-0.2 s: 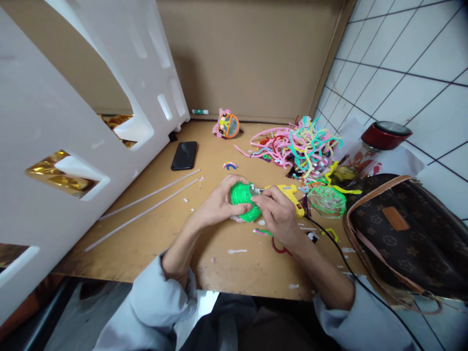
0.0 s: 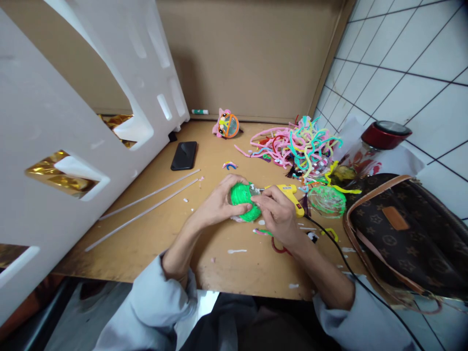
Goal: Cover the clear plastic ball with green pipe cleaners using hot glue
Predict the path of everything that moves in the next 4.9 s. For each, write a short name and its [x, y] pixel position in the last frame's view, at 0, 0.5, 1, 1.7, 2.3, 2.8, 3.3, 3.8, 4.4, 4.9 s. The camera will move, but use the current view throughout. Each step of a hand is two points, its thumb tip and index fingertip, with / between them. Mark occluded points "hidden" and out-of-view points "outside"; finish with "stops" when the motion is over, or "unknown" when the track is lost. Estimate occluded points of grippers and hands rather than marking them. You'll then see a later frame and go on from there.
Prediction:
left hand: [251, 206]/[248, 187] [251, 207]/[245, 187] [253, 206]/[247, 185] [252, 206]/[250, 188] [253, 205]/[253, 195] [259, 224]/[255, 194] [256, 214]/[252, 192] [256, 211]/[251, 190] stops
right hand: [261, 202]/[248, 204] [262, 201]/[248, 202] [263, 201]/[249, 203] [263, 202]/[250, 202] [263, 201]/[250, 201] [263, 201]/[251, 202] [258, 201]/[252, 200] [261, 201]/[258, 203] stops

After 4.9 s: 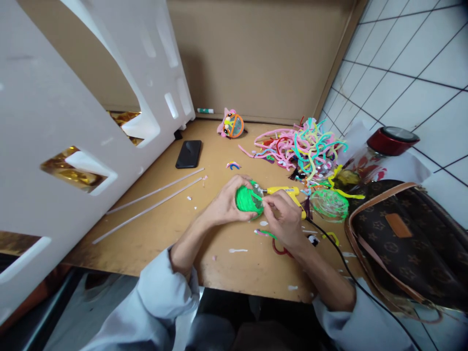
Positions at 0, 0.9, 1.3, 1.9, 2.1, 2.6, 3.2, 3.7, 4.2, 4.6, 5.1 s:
yellow hot glue gun: [290, 194] [289, 195] [289, 192] [293, 183] [291, 184] stops
left hand: [257, 214]/[253, 190] [255, 207]/[244, 184] [254, 205]/[243, 182] [253, 205]/[243, 183] [254, 207]/[246, 185] [257, 211]/[249, 188] stops
right hand: [267, 202]/[261, 207] [281, 197]/[298, 197] [287, 198]/[298, 194] [289, 190]/[298, 192] [286, 192]/[296, 194] [285, 192]/[294, 194] [284, 193]/[294, 195] [286, 194]/[297, 199] [287, 194]/[296, 198] [289, 194]/[297, 199] [290, 196]/[300, 200]

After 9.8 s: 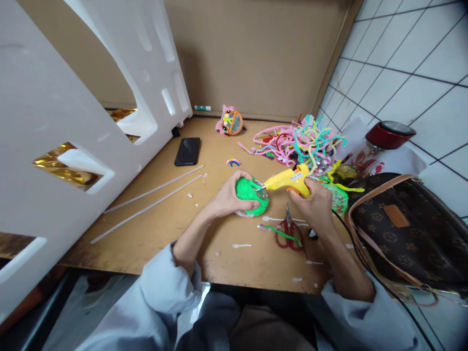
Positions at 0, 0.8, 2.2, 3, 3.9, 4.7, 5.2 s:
left hand: [259, 206]/[251, 183] [259, 207]/[251, 183] [260, 210]/[254, 186] [260, 213]/[255, 187] [264, 206]/[258, 180] [269, 223]/[270, 189] [266, 215]/[266, 193]
right hand: [291, 190]/[304, 196] [291, 189]/[293, 185] [267, 198]/[259, 204] [267, 201]/[257, 204] [269, 201]/[259, 201] stops

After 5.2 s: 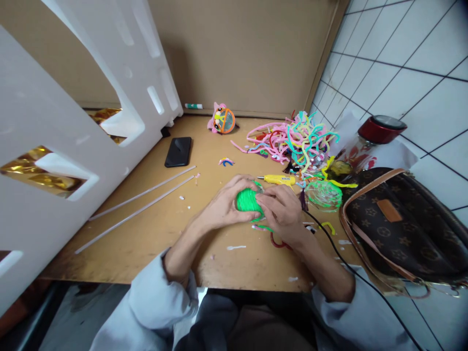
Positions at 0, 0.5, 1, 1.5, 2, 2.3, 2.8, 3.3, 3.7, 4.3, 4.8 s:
right hand: [263, 200]/[253, 203] [270, 200]/[260, 202] [267, 203]/[257, 202] [271, 203]/[262, 202] [263, 198]/[262, 205] [259, 200]/[260, 204] [263, 201]/[261, 205] [264, 205]/[263, 208] [262, 204]/[260, 206] [264, 203]/[263, 211] [268, 207]/[255, 201]

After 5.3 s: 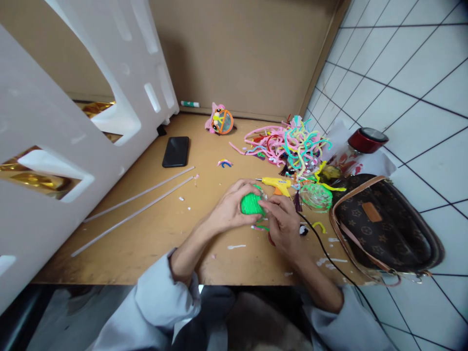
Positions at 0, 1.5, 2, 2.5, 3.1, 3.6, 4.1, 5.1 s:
clear plastic ball with green pipe cleaners: [253, 203] [253, 202] [253, 202] [253, 203] [256, 207] [259, 210] [258, 212] [256, 207]
left hand: [261, 216]/[261, 198] [262, 214]/[261, 199] [262, 214]/[261, 198] [262, 215]/[261, 198] [263, 218]/[264, 201] [268, 227]/[268, 206] [268, 225]/[267, 206] [264, 226]/[264, 202]
right hand: [269, 209]/[256, 205] [267, 208]/[255, 202] [265, 208]/[256, 206] [270, 202]/[269, 213] [266, 206]/[270, 214] [268, 209]/[270, 213] [267, 211]/[269, 213] [291, 163]/[285, 163]

